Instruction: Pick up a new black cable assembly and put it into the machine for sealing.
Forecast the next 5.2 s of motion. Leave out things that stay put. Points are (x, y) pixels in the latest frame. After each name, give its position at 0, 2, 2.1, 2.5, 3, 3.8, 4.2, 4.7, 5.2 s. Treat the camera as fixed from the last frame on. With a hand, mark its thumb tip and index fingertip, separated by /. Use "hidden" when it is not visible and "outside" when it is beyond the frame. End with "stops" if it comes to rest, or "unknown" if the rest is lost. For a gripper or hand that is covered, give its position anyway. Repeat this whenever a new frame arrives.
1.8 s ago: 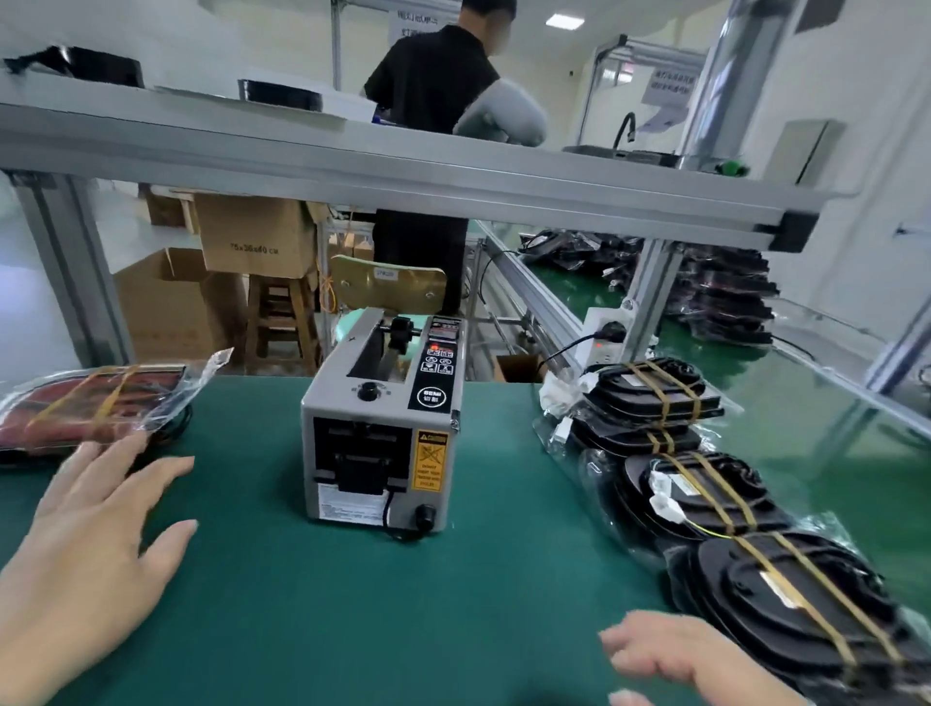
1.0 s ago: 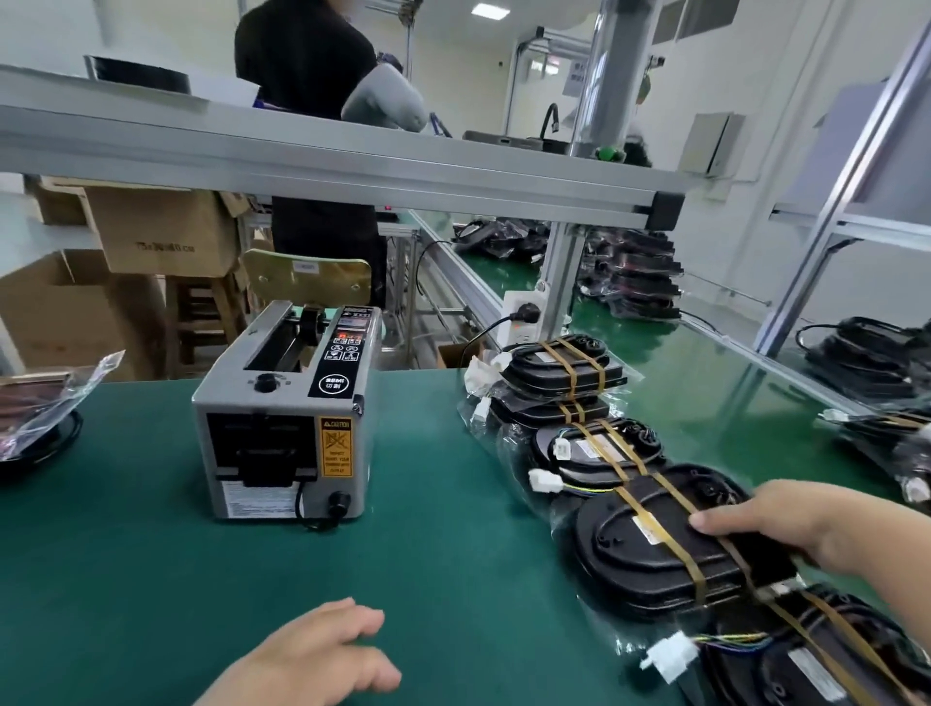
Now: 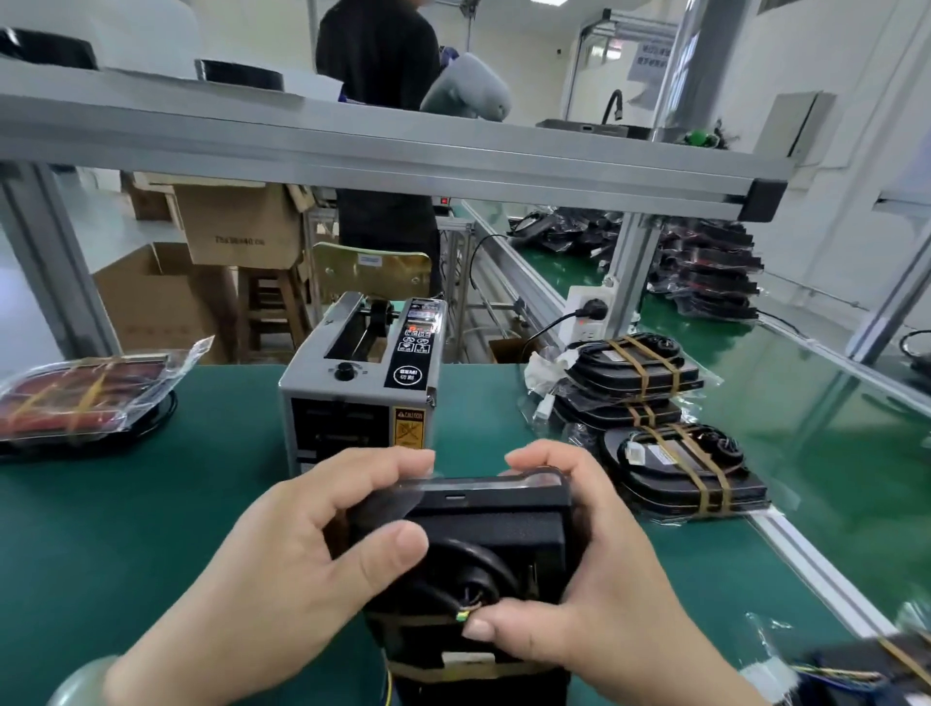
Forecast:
black cable assembly with rubber bands: (465, 582) hidden hidden (462, 578) (458, 588) (458, 598) (456, 603) (468, 582) (474, 581)
small piece of black tape: hidden hidden hidden (330, 430) (445, 483) hidden hidden hidden hidden

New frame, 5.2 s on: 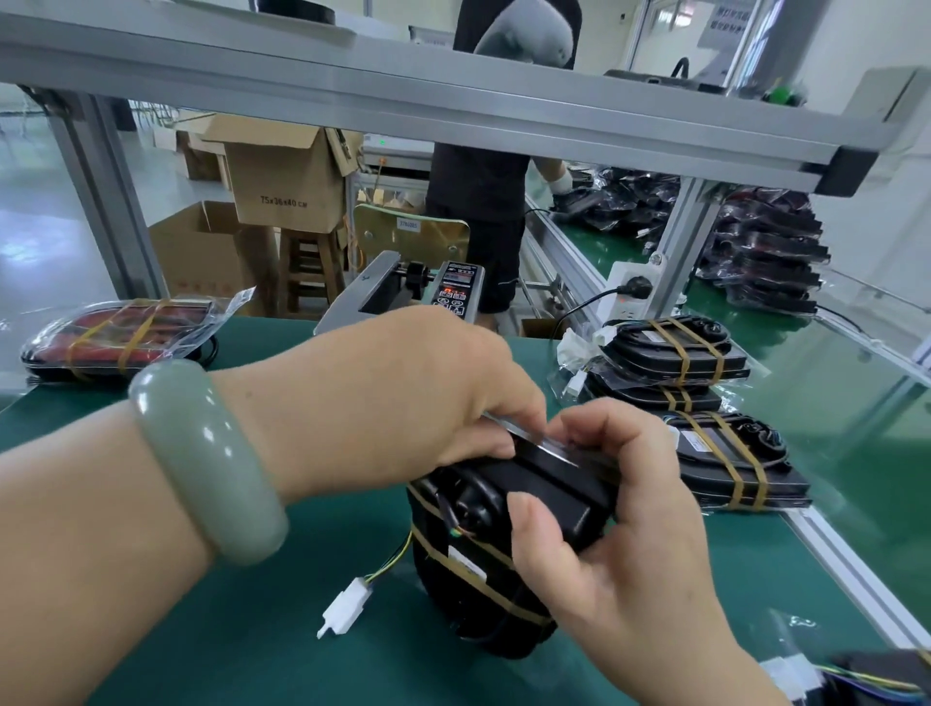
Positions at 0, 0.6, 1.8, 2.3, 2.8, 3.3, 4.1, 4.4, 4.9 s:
black cable assembly with rubber bands: (498, 531) (468, 529) (470, 530) (467, 534) (462, 528) (460, 528) (455, 532) (458, 534) (466, 538)
left hand: (540, 424)/(581, 414) (371, 463)/(404, 452) (359, 378)/(362, 388) (390, 403)/(381, 425) (406, 418)/(395, 424) (411, 425)/(395, 436) (397, 397)/(403, 409) (436, 406)/(438, 416) (441, 442)/(460, 422)
right hand: (503, 510)/(547, 404) (483, 587)/(496, 509) (457, 507)/(461, 446) (450, 508)/(447, 400) (450, 515)/(422, 418) (454, 516)/(418, 422) (449, 514)/(404, 433) (446, 512)/(437, 439) (449, 500)/(440, 421)

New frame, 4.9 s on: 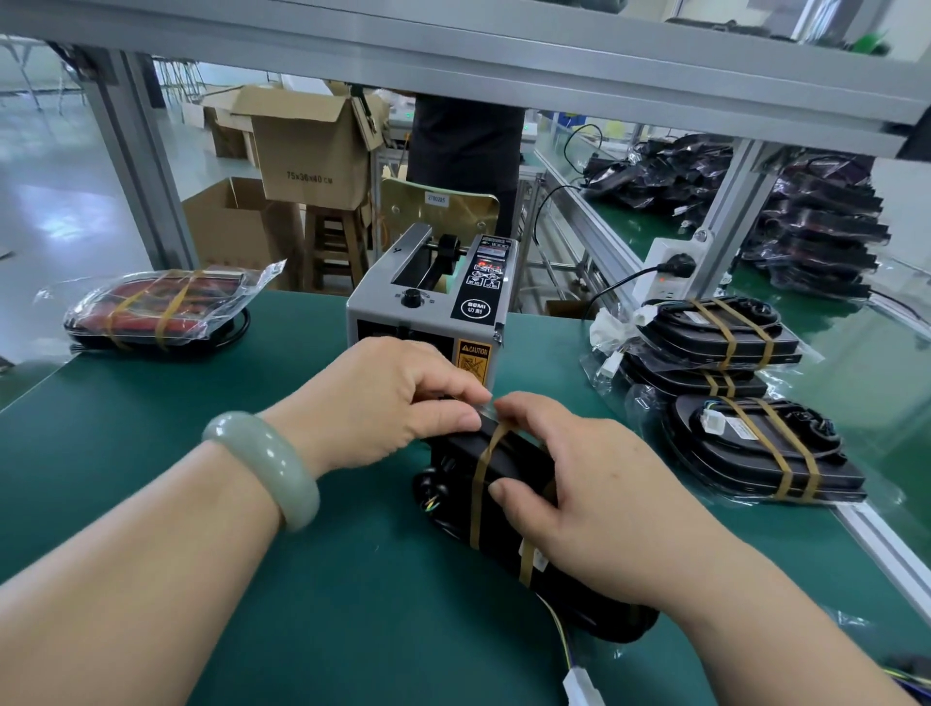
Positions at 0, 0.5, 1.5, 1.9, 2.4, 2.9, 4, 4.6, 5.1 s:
black cable assembly with rubber bands: (502, 517) (536, 501) (522, 501) stops
left hand: (476, 418)/(496, 399) (431, 400)/(473, 366) (400, 348)/(400, 358) (390, 352)/(395, 362) (395, 348)/(395, 360) (394, 350)/(394, 359) (384, 362)/(400, 366) (396, 362)/(402, 368) (394, 351)/(401, 362)
right hand: (486, 477)/(477, 396) (557, 520)/(563, 453) (543, 525)/(546, 477) (555, 529)/(548, 447) (544, 522)/(549, 476) (547, 527)/(545, 473) (547, 524)/(549, 458) (543, 524)/(550, 477) (544, 520)/(547, 472)

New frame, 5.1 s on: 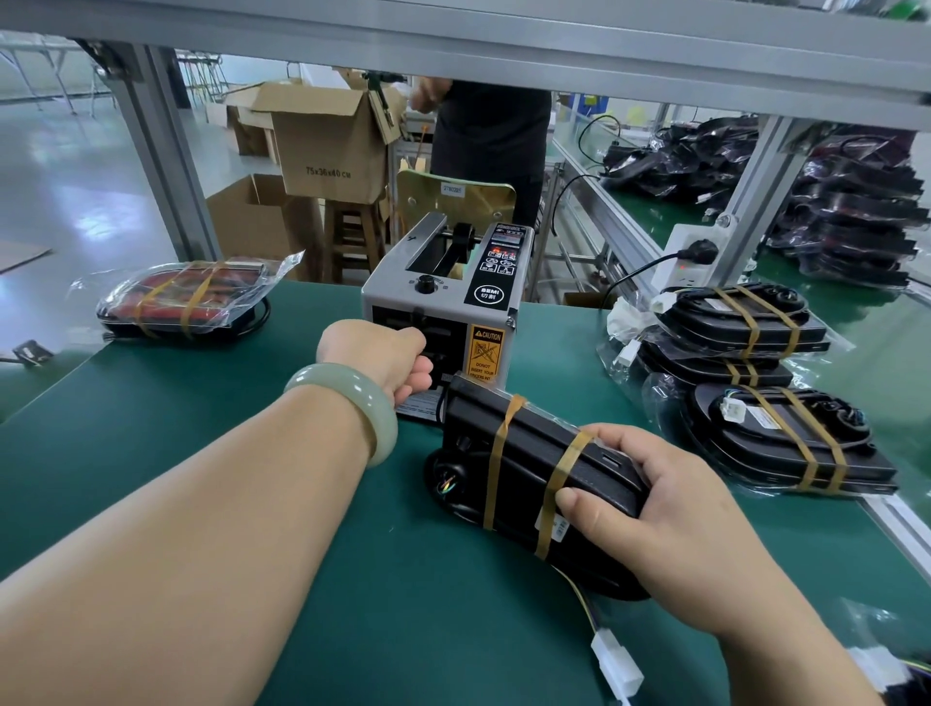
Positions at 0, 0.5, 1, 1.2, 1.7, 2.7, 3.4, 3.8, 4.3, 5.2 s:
black cable assembly with rubber bands: (532, 485) (536, 484) (535, 486) (534, 485) (533, 485) (533, 485) (581, 528) (573, 521) (575, 530) (579, 532)
left hand: (408, 339)/(415, 349) (392, 351)/(398, 360) (399, 331)/(396, 350) (403, 339)/(400, 352) (381, 352)/(388, 367) (374, 364)/(371, 386) (519, 427)/(514, 451) (541, 438)/(529, 452) (525, 462)/(528, 475) (552, 474)/(558, 480)
right hand: (556, 503)/(559, 456) (560, 499)/(564, 457) (559, 501)/(562, 431) (564, 504)/(558, 451) (563, 504)/(559, 459) (553, 500)/(559, 457) (577, 500)/(540, 459) (596, 455)/(552, 457) (594, 447)/(560, 479) (587, 493)/(547, 481)

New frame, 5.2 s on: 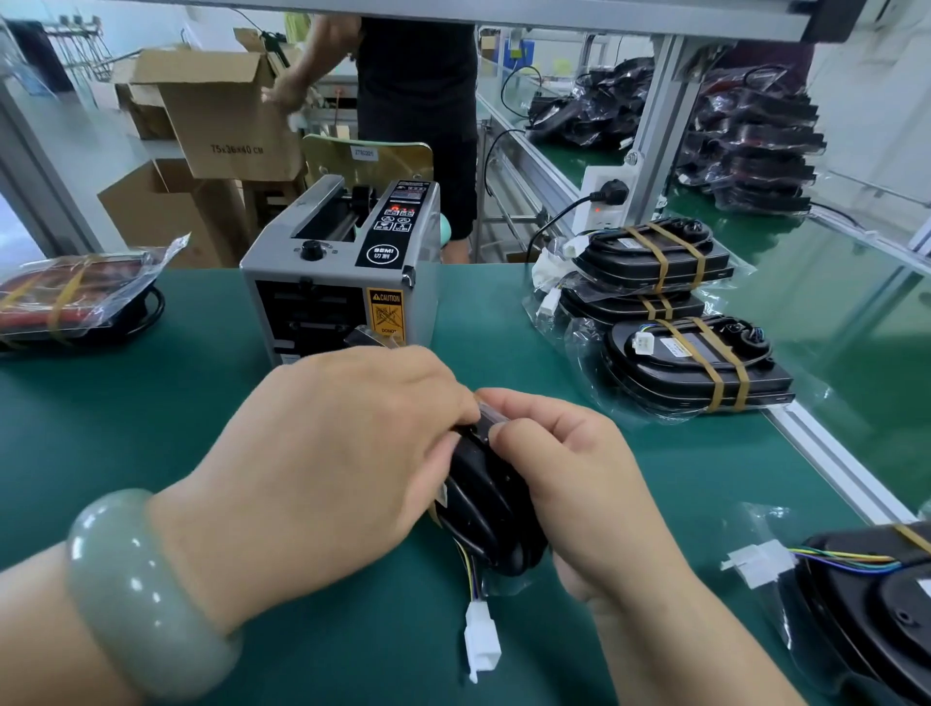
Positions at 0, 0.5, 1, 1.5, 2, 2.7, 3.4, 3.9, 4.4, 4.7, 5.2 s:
black cable assembly with rubber bands: (480, 483) (470, 477) (461, 472) (455, 438) (392, 449) (381, 460) (379, 472) (378, 474) (360, 461) (358, 468) (359, 469)
left hand: (443, 429)/(457, 435) (438, 404)/(473, 402) (502, 414)/(514, 403) (477, 424)/(494, 361) (394, 432)/(387, 315) (326, 381)/(356, 330) (311, 309)/(312, 325) (298, 312)/(299, 328) (260, 362)/(328, 385) (294, 396)/(332, 425) (305, 396)/(347, 402)
right hand: (485, 443)/(449, 438) (501, 449)/(450, 436) (505, 439)/(449, 423) (483, 536)/(495, 469) (363, 417)/(394, 337) (381, 482)/(376, 376) (373, 495)/(371, 389) (363, 503)/(373, 394) (322, 495)/(355, 364) (321, 484)/(359, 349) (310, 503)/(368, 365)

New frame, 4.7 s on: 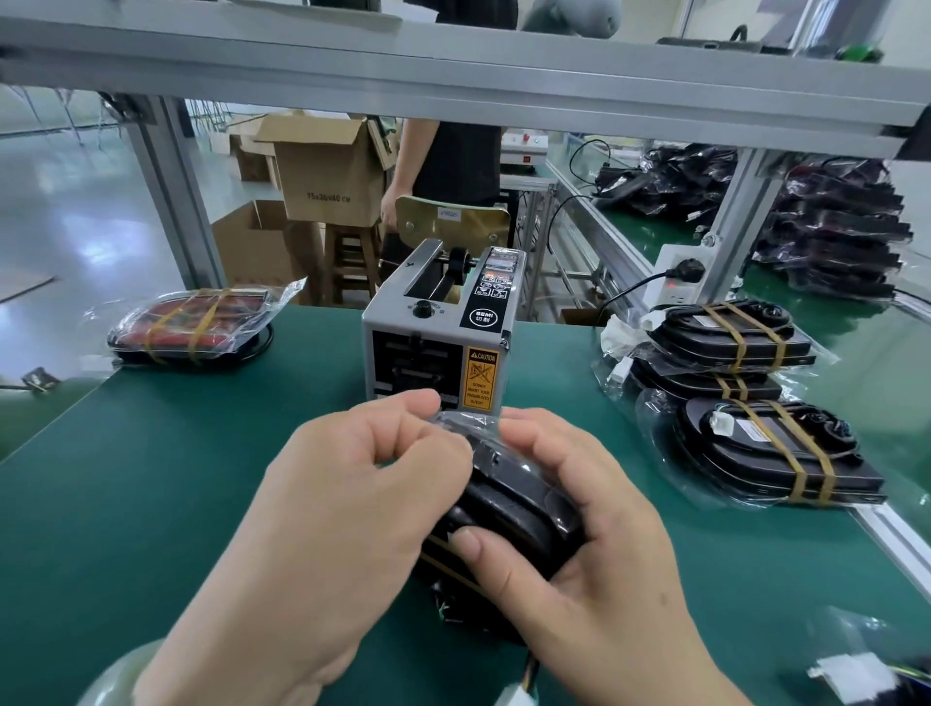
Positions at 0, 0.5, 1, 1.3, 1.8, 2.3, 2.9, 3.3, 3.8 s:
black cable assembly with rubber bands: (492, 517) (497, 519) (492, 530) (493, 531) (486, 525) (468, 502) (519, 503) (508, 494) (503, 499)
left hand: (458, 451)/(466, 475) (463, 451)/(485, 458) (456, 460)/(483, 462) (474, 460)/(477, 435) (474, 405)/(498, 398) (444, 363)/(466, 370) (357, 399)/(368, 399) (410, 370)/(410, 381) (407, 361)/(409, 373)
right hand: (459, 526)/(490, 412) (450, 542)/(509, 430) (451, 533)/(479, 456) (448, 527)/(479, 460) (451, 546)/(525, 460) (530, 606)/(558, 399) (552, 521)/(556, 477) (534, 519)/(549, 470) (527, 528)/(549, 480)

